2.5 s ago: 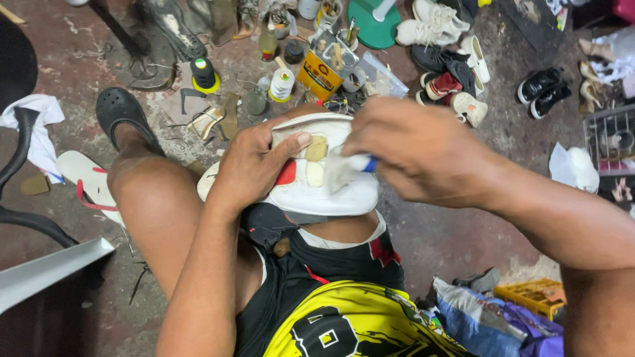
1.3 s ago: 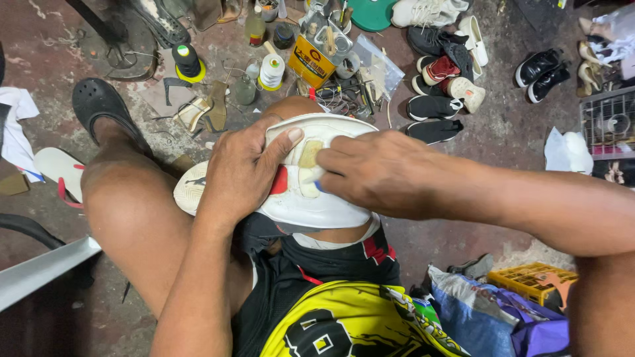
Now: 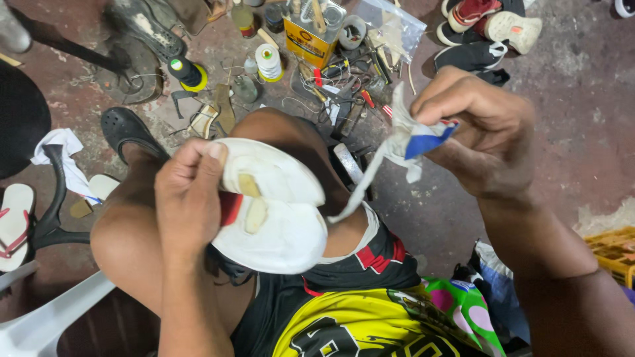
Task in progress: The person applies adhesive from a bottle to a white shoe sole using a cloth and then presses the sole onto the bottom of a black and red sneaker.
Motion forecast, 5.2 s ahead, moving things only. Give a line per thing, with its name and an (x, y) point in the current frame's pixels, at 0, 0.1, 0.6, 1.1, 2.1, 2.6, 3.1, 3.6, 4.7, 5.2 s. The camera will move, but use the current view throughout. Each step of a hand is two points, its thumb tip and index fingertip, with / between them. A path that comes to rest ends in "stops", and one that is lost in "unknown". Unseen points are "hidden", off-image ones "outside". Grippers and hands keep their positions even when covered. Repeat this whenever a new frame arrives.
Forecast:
black and red sneaker with peeling white sole: (258, 208) (271, 225) (269, 245) (262, 243) (269, 252) (260, 254) (264, 250) (254, 250) (257, 251) (225, 201)
white and blue cloth rag: (412, 141) (416, 158) (288, 201) (275, 193) (273, 219) (256, 245) (270, 252) (249, 259) (310, 249) (267, 170)
left hand: (219, 145)/(232, 159) (248, 160)/(252, 178) (267, 171)/(278, 182) (249, 215)/(244, 164) (258, 201)/(258, 155) (262, 199)/(267, 156) (270, 197)/(275, 166) (265, 193)/(274, 160) (264, 215)/(257, 209) (200, 165)/(186, 146)
right hand: (424, 148)/(421, 127) (425, 162)/(423, 143) (314, 193)/(309, 184) (301, 193)/(296, 181) (304, 219)/(291, 212) (290, 250)/(275, 241) (294, 255)/(278, 247) (267, 259)/(255, 253) (326, 250)/(301, 240) (284, 173)/(266, 164)

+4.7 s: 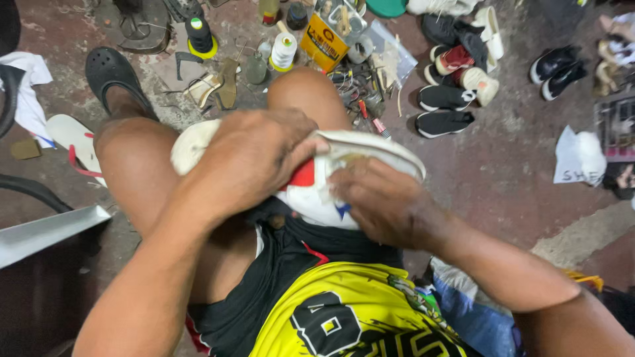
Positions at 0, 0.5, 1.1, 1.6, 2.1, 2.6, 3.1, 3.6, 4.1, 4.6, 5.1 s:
black and red sneaker with peeling white sole: (304, 182) (284, 128) (281, 118) (281, 121) (282, 119) (306, 129) (310, 164) (308, 168) (346, 163) (314, 157) (276, 157)
white and blue cloth rag: (339, 198) (325, 112) (325, 87) (310, 136) (313, 130) (360, 94) hidden hidden hidden hidden (297, 190)
left hand: (323, 146)/(311, 144) (277, 85)/(259, 68) (261, 79)/(250, 85) (258, 79)/(244, 98) (253, 83)/(243, 91) (285, 133)/(272, 114) (327, 206)/(322, 173) (304, 213)/(301, 193) (337, 186)/(317, 136) (325, 214)/(258, 197) (254, 206)/(248, 169)
right hand: (352, 203)/(335, 187) (336, 120)/(328, 106) (323, 92)/(321, 66) (324, 146)/(309, 121) (328, 131)/(314, 106) (350, 91)/(346, 67) (381, 137)/(362, 125) (403, 155)/(373, 148) (412, 174)/(396, 157) (328, 208)/(326, 171) (305, 196)/(296, 176)

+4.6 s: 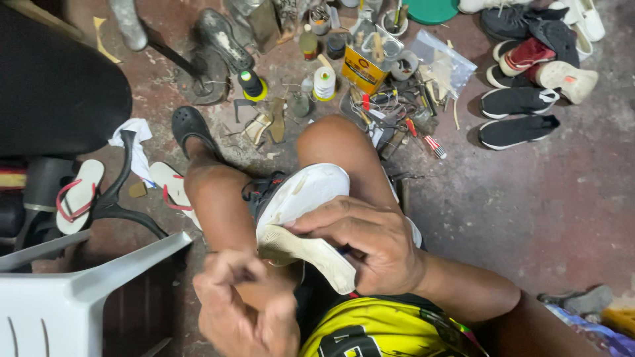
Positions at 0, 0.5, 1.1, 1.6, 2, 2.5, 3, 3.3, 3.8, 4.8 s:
black and red sneaker with peeling white sole: (296, 216) (258, 217) (230, 224) (262, 239) (251, 245) (244, 240) (235, 248) (248, 239) (254, 234) (263, 233)
white and blue cloth rag: hidden (286, 244) (268, 224) (298, 228) (277, 232) (263, 235) (285, 236) (291, 217) (288, 226) (293, 196)
left hand: (285, 280)/(245, 253) (227, 268)/(237, 228) (204, 244)/(179, 227) (249, 270)/(248, 254) (263, 273)/(260, 252) (268, 266)/(269, 249) (277, 277)/(271, 262) (301, 263)/(297, 251) (306, 255)/(299, 243) (293, 260)/(291, 243)
right hand: (309, 264)/(304, 231) (298, 246)/(280, 234) (288, 244)/(272, 233) (302, 222)/(290, 216) (289, 227)/(273, 223) (292, 233)/(266, 231) (297, 234)/(275, 228) (294, 217)/(280, 208) (295, 219)/(275, 214) (299, 178)/(285, 167)

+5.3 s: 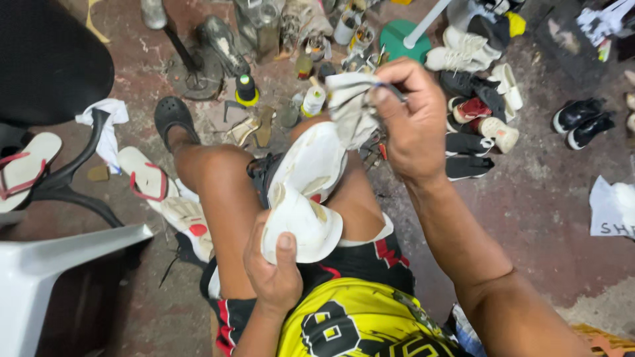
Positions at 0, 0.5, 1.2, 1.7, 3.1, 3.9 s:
black and red sneaker with peeling white sole: (300, 188) (247, 185) (266, 223) (274, 219) (282, 215) (282, 215)
white and blue cloth rag: (354, 104) (420, 136) (364, 152) (365, 128) (333, 178) (329, 182)
left hand: (287, 232)/(287, 213) (184, 212)/(200, 193) (241, 191)/(234, 210) (277, 203)/(270, 205) (329, 182)/(328, 178) (327, 182)/(323, 180)
right hand: (372, 91)/(374, 88) (431, 116)/(425, 113) (381, 129)/(359, 133) (377, 118)/(382, 104) (333, 180)/(327, 181) (333, 185)/(330, 186)

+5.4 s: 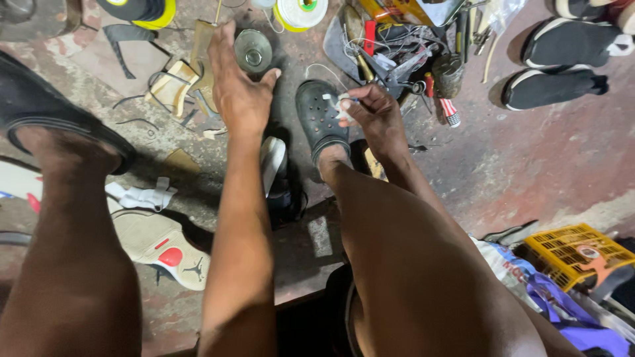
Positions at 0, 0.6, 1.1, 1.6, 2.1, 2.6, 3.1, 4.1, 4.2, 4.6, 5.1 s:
black and red sneaker with peeling white sole: (278, 178) (278, 178) (278, 178) (278, 178) (278, 178) (278, 178) (263, 176) hidden hidden outside outside
white and blue cloth rag: (344, 106) (326, 70) (312, 72) (308, 73) (327, 57) (373, 99) (402, 125) outside outside outside outside
clear glass bottle: (252, 53) (297, 90) (288, 105) (287, 107) (273, 60) (271, 49) stops
left hand: (277, 70)/(231, 25) (303, 113)/(291, 69) (297, 130)/(282, 90) (297, 129)/(275, 96) (280, 82)/(259, 39) (268, 71)/(223, 21) (234, 119)/(230, 124) unknown
right hand: (344, 101)/(346, 96) (320, 75)/(319, 56) (310, 69)/(300, 62) (304, 70)/(297, 65) (328, 58)/(320, 47) (380, 95)/(375, 90) (409, 121)/(403, 116) outside outside outside outside

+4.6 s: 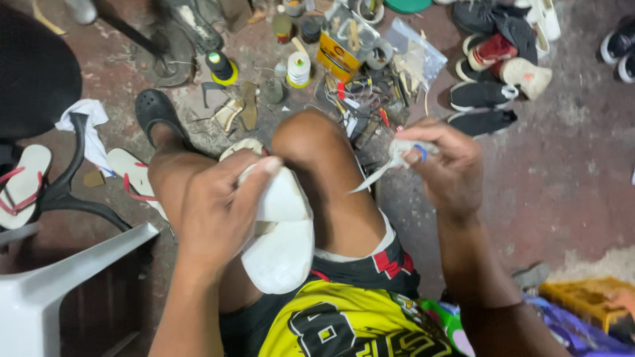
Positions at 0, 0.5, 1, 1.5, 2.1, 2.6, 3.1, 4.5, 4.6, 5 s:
black and red sneaker with peeling white sole: (274, 220) (267, 243) (257, 241) (285, 232) (285, 229) (264, 219) (266, 216) (285, 205) (274, 205) (277, 202)
white and blue cloth rag: (409, 153) (304, 190) (315, 217) (310, 206) (301, 190) (303, 217) (323, 208) (310, 192) (310, 215) (310, 222)
left hand: (267, 165)/(267, 176) (282, 159)/(279, 172) (271, 158)/(268, 178) (264, 157)/(270, 183) (278, 169)/(278, 178) (265, 142)/(261, 159) (267, 144)/(264, 157) (284, 133)/(265, 144) stops
right hand: (401, 154)/(401, 138) (307, 196)/(300, 176) (310, 213)/(304, 199) (314, 209)/(306, 191) (297, 190)/(296, 177) (302, 213)/(297, 199) (323, 206)/(317, 192) (313, 200)/(307, 188) (307, 208)/(301, 198) (306, 218)/(302, 207)

